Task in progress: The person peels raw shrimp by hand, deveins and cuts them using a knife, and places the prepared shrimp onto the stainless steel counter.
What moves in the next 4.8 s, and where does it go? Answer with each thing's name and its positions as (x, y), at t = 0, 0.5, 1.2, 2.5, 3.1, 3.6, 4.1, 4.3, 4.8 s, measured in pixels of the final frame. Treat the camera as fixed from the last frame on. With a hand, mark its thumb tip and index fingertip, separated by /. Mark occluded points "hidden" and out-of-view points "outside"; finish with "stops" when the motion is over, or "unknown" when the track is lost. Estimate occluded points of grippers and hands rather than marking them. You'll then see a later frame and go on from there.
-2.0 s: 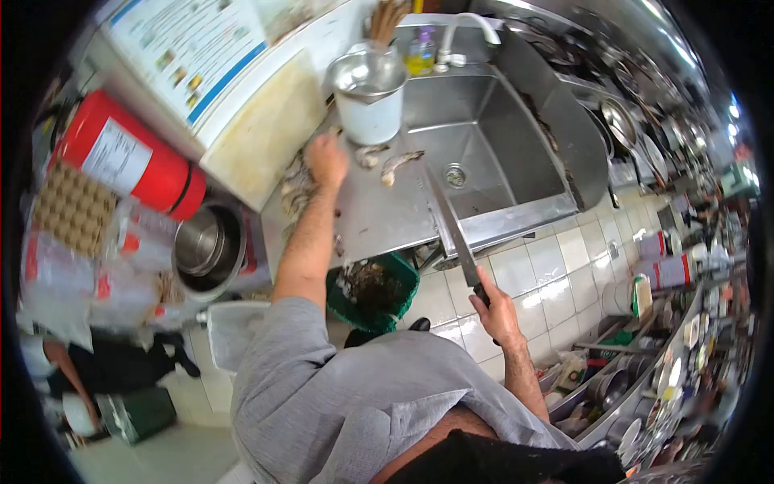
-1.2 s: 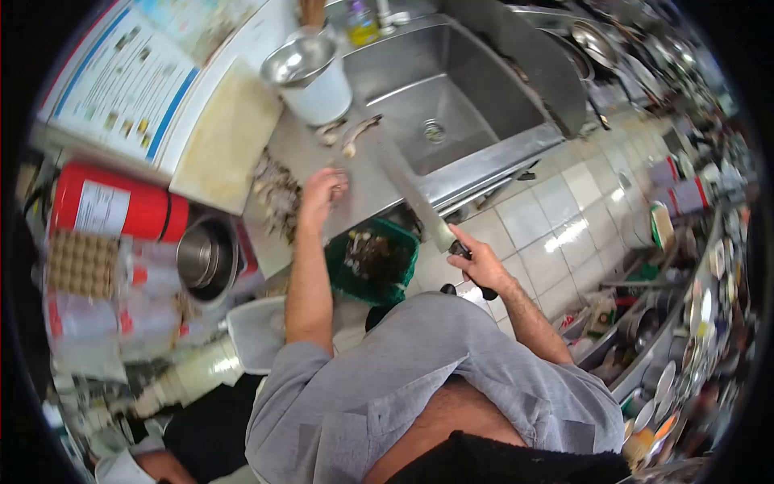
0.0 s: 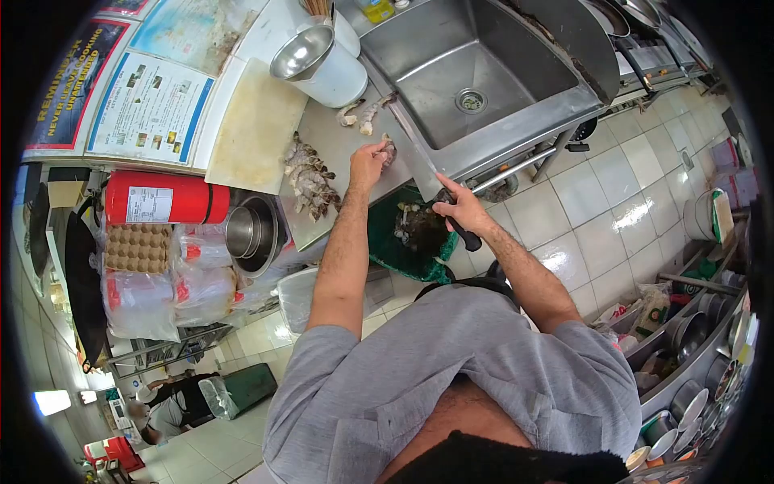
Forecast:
large black-handled kitchen knife: (434, 175) (437, 213) (446, 234) (468, 208) (428, 191) (428, 196) (422, 191) (413, 192) (410, 188)
raw shrimp: (388, 150) (388, 154) (388, 167) (381, 152) (379, 160) stops
left hand: (384, 156)/(384, 145) (389, 150)/(386, 143) (387, 168)/(374, 151) (391, 158)/(378, 155) (380, 170)/(373, 160) (380, 169)/(376, 157) (383, 170)/(376, 160) stops
right hand: (436, 210)/(437, 175) (445, 247)/(446, 209) (461, 267)/(458, 230) (493, 250)/(484, 212) (469, 227)/(447, 196) (477, 235)/(451, 203) (458, 223)/(437, 191) (456, 228)/(434, 195) (452, 225)/(429, 196)

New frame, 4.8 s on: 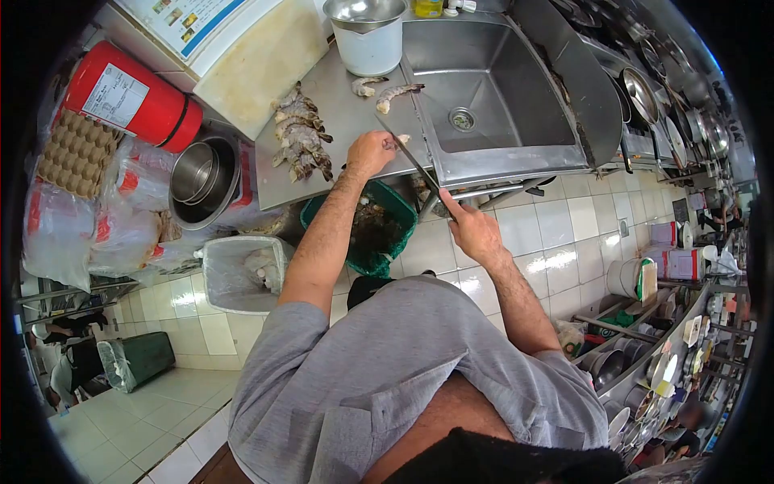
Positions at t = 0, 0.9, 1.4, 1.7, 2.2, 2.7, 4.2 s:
right hand: (456, 224)/(444, 191) (455, 224)/(440, 193) (453, 225)/(445, 188) (465, 238)/(451, 205) (444, 225)/(439, 188) (451, 231)/(438, 198) (452, 237)/(440, 203)

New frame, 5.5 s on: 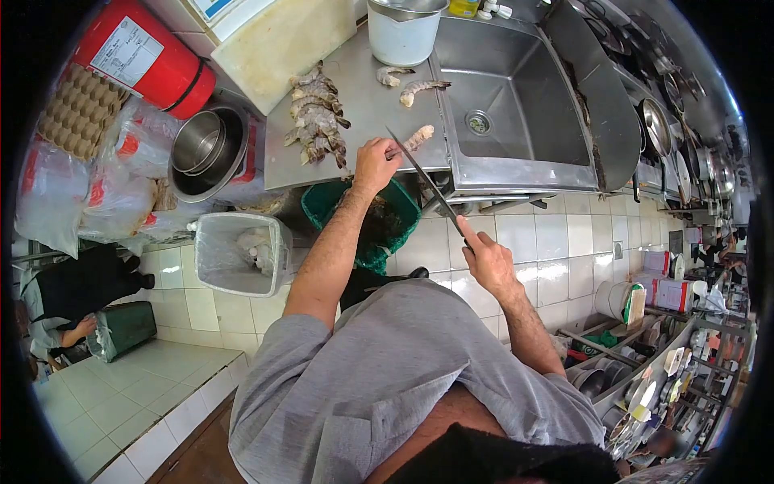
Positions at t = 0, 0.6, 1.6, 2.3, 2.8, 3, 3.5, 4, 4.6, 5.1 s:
large black-handled kitchen knife: (440, 198) (455, 195) (459, 195) (470, 183) (466, 180) (442, 179) (440, 172) (428, 163) (436, 183) (463, 171)
raw shrimp: (414, 140) (417, 148) (415, 149) (430, 155) (383, 109) (378, 111) (390, 115) (394, 116) (395, 115) (385, 108)
left hand: (398, 156)/(395, 150) (399, 158)/(398, 149) (416, 155)/(417, 142) (426, 163)/(429, 143) (398, 136)/(374, 109) (392, 135)/(368, 114) (393, 135)/(380, 124) (393, 138)/(385, 127) (392, 141)/(387, 131) (399, 136)/(391, 119)
right hand: (468, 251)/(461, 217) (477, 247)/(475, 212) (484, 249)/(480, 211) (482, 240)/(489, 202) (475, 237)/(485, 199) (457, 224)/(460, 186) (458, 215)/(457, 176) (451, 204)/(443, 168) (466, 236)/(458, 199) (476, 229)/(484, 191)

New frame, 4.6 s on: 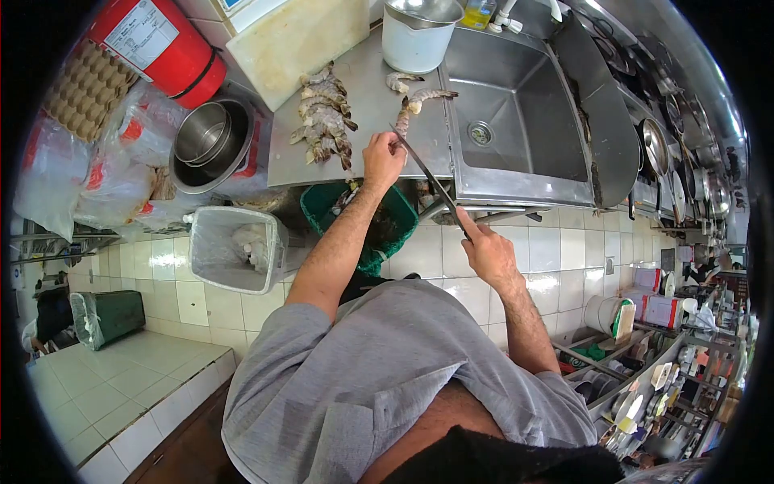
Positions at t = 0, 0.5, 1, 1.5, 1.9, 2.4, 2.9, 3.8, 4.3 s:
large black-handled kitchen knife: (440, 191) (468, 182) (477, 194) (457, 209) (468, 210) (456, 208) (453, 201) (448, 235) (453, 243)
raw shrimp: (403, 121) (393, 114) (380, 91) stops
raw shrimp: hidden hidden hidden (357, 112) (417, 141) (423, 144) (421, 143) (419, 152) (416, 156)
left hand: (398, 147)/(394, 137) (405, 142)/(398, 125) (375, 107)/(362, 94) (366, 115)/(354, 105) (415, 156)/(413, 143) (420, 147)/(423, 136) (417, 145)/(423, 134) (423, 145)/(417, 133) (416, 155)/(416, 133)
right hand: (466, 244)/(461, 208) (477, 238)/(486, 202) (481, 253)/(495, 220) (463, 260)/(474, 227) (464, 264)/(480, 234) (454, 242)/(466, 211) (449, 232)/(459, 201) (448, 275)/(458, 241) (458, 288)/(465, 254)

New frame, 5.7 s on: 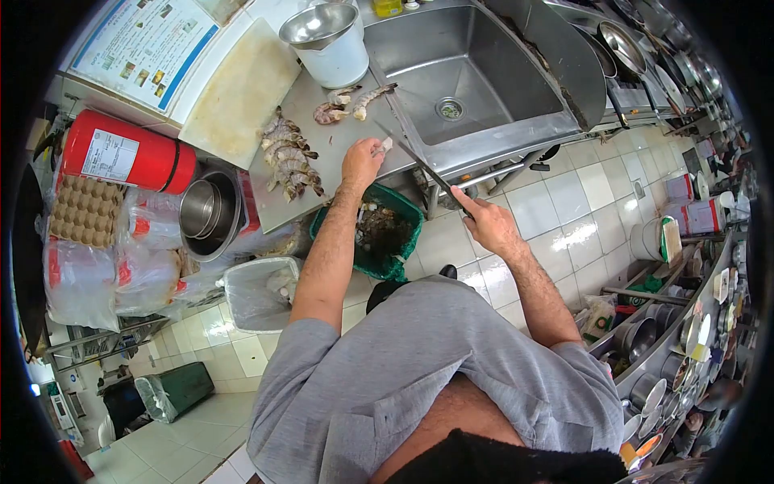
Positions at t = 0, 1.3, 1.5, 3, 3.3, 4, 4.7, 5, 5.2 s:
large black-handled kitchen knife: (435, 177) (431, 186) (417, 174) (411, 176) stops
right hand: (469, 222)/(454, 187) (470, 232)/(453, 198) (454, 218)/(437, 185) (445, 219)/(430, 185) (447, 221)/(434, 185) (445, 218)/(428, 186) (452, 227)/(434, 195) (443, 220)/(429, 187) (449, 225)/(432, 192)

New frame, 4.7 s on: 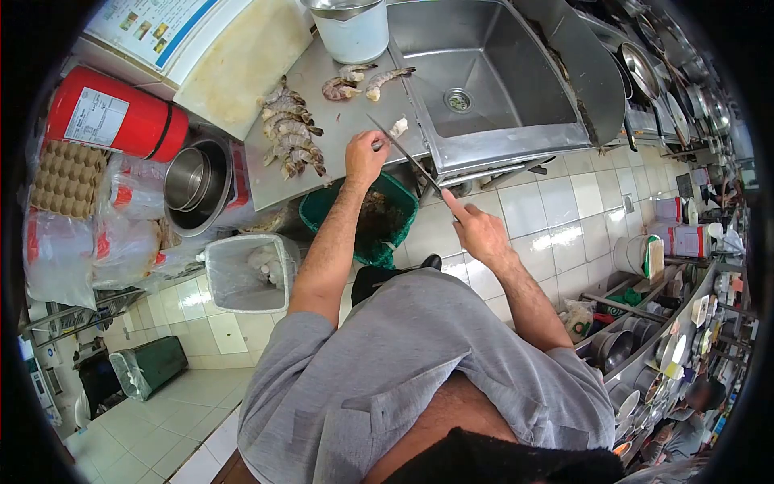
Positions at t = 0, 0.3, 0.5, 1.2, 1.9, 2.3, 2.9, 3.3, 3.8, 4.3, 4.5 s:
large black-handled kitchen knife: (426, 177) (424, 172) (424, 173) (424, 174) (443, 182) (439, 183) (447, 185) (440, 175) (460, 166) (432, 174) (437, 175)
raw shrimp: (393, 132) (393, 133) (391, 132) (394, 132) (395, 137) (396, 141) (393, 141) (393, 141) (394, 122) (372, 114) (390, 122)
left hand: (390, 145)/(383, 139) (384, 146)/(379, 143) (384, 145)/(379, 142) (380, 147)/(375, 143) (380, 148)/(378, 142) (379, 149)/(376, 142) (393, 145)/(387, 135) (392, 146)/(390, 137) (392, 136)/(390, 120) (379, 135)/(359, 122) (399, 142)/(391, 130)
right hand: (460, 225)/(447, 191) (453, 218)/(444, 182) (459, 223)/(447, 188) (457, 225)/(446, 189) (478, 235)/(467, 200) (484, 228)/(464, 195) (482, 230)/(468, 194) (476, 220)/(461, 186) (481, 225)/(485, 185) (449, 218)/(450, 177) (454, 219)/(454, 180)

